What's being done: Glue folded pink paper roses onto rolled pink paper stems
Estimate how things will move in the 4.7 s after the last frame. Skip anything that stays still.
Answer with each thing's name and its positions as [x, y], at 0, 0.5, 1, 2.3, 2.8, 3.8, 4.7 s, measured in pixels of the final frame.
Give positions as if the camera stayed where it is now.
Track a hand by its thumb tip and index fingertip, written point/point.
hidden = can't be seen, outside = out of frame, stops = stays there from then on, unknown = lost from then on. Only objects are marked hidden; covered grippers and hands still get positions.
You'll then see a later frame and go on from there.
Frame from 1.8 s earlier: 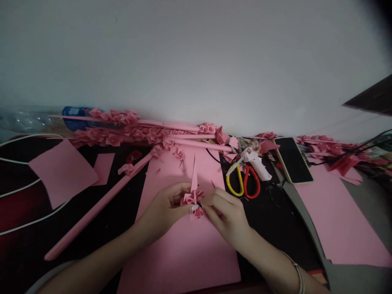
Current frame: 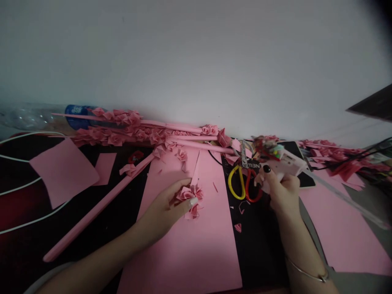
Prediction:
pink paper stem with rose cluster: [192, 197] [193, 196] [193, 197] [188, 191] [186, 190] [182, 189] [184, 189]
white hot glue gun: hidden [241, 194] [239, 194] [240, 181] [253, 157] [249, 151] hidden
small folded pink paper rose: [159, 151] [159, 151] [159, 151] [159, 151] [159, 151] [157, 151] [214, 159]
left hand: [196, 197]/[197, 183] [197, 203]/[200, 188] [197, 206]/[199, 189] [191, 196]/[190, 182] [190, 192]/[189, 179] [188, 190]/[187, 177] [189, 190]/[186, 176]

